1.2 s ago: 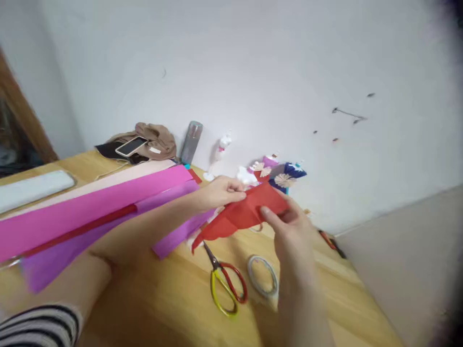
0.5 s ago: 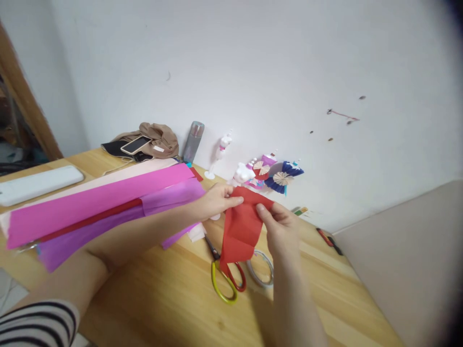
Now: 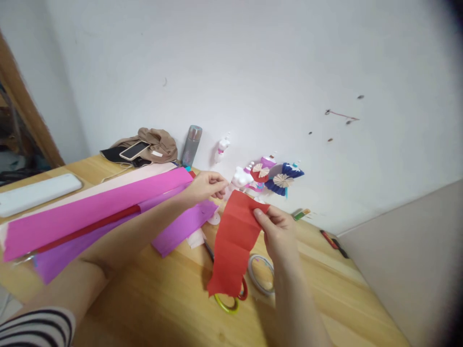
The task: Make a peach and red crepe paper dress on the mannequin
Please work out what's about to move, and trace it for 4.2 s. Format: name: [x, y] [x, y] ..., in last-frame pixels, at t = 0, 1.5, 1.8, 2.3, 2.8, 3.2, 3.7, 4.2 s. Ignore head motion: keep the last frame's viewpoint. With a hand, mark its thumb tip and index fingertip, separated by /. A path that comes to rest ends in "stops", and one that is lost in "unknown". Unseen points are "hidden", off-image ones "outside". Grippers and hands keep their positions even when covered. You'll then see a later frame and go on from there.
red crepe paper strip: [234, 241] [233, 227] [233, 239] [235, 216] [231, 212] [230, 211] [232, 213] [236, 216]
left hand: [230, 187]/[226, 190] [247, 223]/[248, 221] [245, 236]/[239, 231] [233, 205]/[228, 211] [223, 197]/[232, 195] [219, 196]/[230, 196] [217, 199]/[218, 198] [218, 203]/[219, 202]
right hand: [252, 209]/[250, 208] [261, 206]/[263, 208] [248, 213]/[252, 199] [268, 207]/[270, 208] [268, 206]/[268, 203] [268, 209]/[268, 207] stops

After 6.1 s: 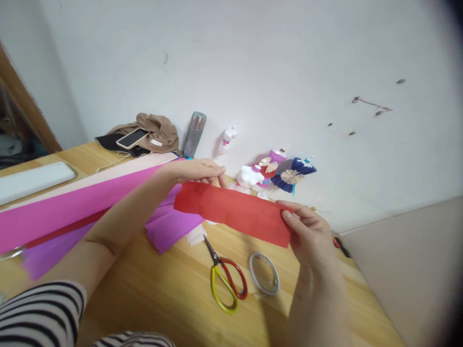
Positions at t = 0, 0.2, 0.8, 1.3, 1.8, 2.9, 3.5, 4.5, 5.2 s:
red crepe paper strip: [233, 209] [233, 209] [234, 213] [234, 198] [233, 198] [236, 201] [238, 201] [234, 205] [236, 206]
left hand: [232, 176]/[223, 191] [232, 165]/[224, 191] [217, 205]/[213, 201] [223, 184]/[231, 179] [224, 182]/[227, 180] [219, 180]/[225, 181] [236, 180]/[227, 175] [220, 184]/[224, 189] [219, 184]/[217, 189]
right hand: [281, 210]/[279, 204] [281, 210]/[280, 204] [278, 211]/[278, 204] [278, 208]/[282, 203] [280, 210]/[283, 203] [283, 213]/[285, 208] [280, 206]/[284, 206] [278, 206]/[275, 213] [276, 205]/[277, 216]

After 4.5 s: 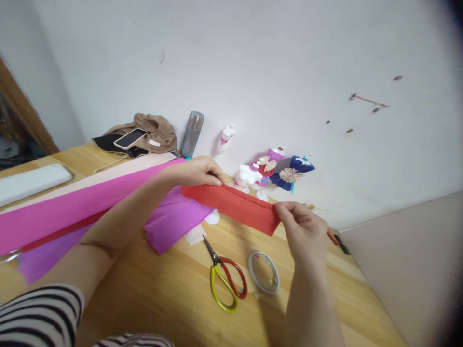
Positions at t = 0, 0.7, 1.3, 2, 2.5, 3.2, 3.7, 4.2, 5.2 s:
red crepe paper strip: [233, 204] [235, 205] [235, 207] [229, 205] [228, 201] [245, 213] [243, 206] [243, 204] [241, 191]
left hand: [218, 184]/[222, 189] [217, 184]/[215, 188] [216, 185]/[218, 188] [215, 186]/[211, 187] [217, 188]/[211, 187] [226, 211]/[225, 206] [216, 190]/[211, 191] [223, 179]/[228, 175] [226, 172]/[229, 171]
right hand: [276, 205]/[274, 212] [275, 204]/[275, 215] [272, 204]/[274, 208] [267, 207]/[268, 198] [267, 224]/[260, 212] [278, 211]/[278, 211] [286, 205]/[285, 206] [290, 203]/[297, 198] [284, 204]/[285, 199]

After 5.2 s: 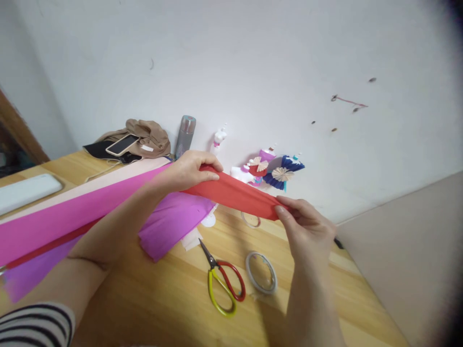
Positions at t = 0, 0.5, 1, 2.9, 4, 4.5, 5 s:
red crepe paper strip: [233, 194] [233, 195] [228, 200] [194, 246] [233, 227] [233, 221] [236, 216]
left hand: [218, 176]/[220, 175] [215, 174]/[214, 178] [214, 183]/[206, 184] [208, 194]/[212, 202] [228, 209]/[223, 201] [219, 200]/[213, 204] [222, 193]/[211, 193]
right hand: [275, 205]/[276, 200] [277, 204]/[276, 207] [273, 202]/[273, 207] [244, 242]/[231, 228] [258, 223]/[256, 231] [262, 221]/[259, 227] [268, 218]/[267, 225]

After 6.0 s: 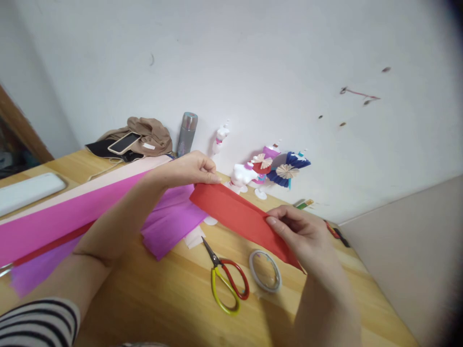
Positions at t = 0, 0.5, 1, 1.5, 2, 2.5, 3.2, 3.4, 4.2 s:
red crepe paper strip: [242, 217] [242, 215] [241, 211] [242, 208] [242, 208] [241, 202] [241, 192] [242, 197] [237, 200]
left hand: [222, 183]/[207, 186] [221, 182]/[205, 184] [213, 186]/[209, 186] [216, 180]/[212, 182] [219, 179]/[213, 181] [218, 171]/[213, 177] [219, 167]/[215, 173] [220, 168]/[217, 174] [211, 176]/[211, 181]
right hand: [264, 215]/[267, 224] [268, 212]/[270, 220] [267, 208]/[269, 218] [265, 207]/[267, 215] [266, 208]/[267, 217] [270, 203]/[269, 210] [265, 191]/[266, 199] [259, 194]/[258, 190] [256, 194]/[256, 204]

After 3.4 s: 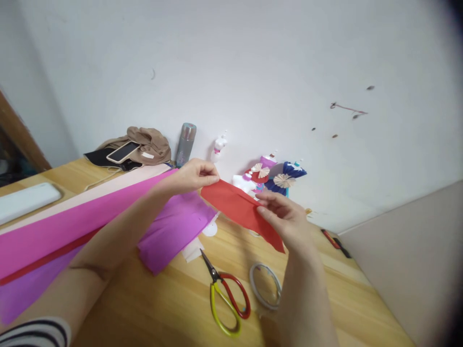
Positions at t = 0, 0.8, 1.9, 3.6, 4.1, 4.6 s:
red crepe paper strip: [241, 208] [236, 212] [240, 202] [241, 201] [206, 206] [178, 210]
small white mannequin with peach paper skirt: [241, 184] [241, 184] [241, 184] [241, 184] [241, 184] [227, 196]
left hand: [219, 180]/[215, 185] [210, 188]/[210, 193] [213, 182]/[212, 188] [228, 180]/[229, 184] unknown
right hand: [258, 206]/[257, 202] [255, 206]/[255, 216] [262, 199]/[259, 206] [255, 196]/[255, 198] [253, 214]/[251, 214] [226, 202]/[226, 198]

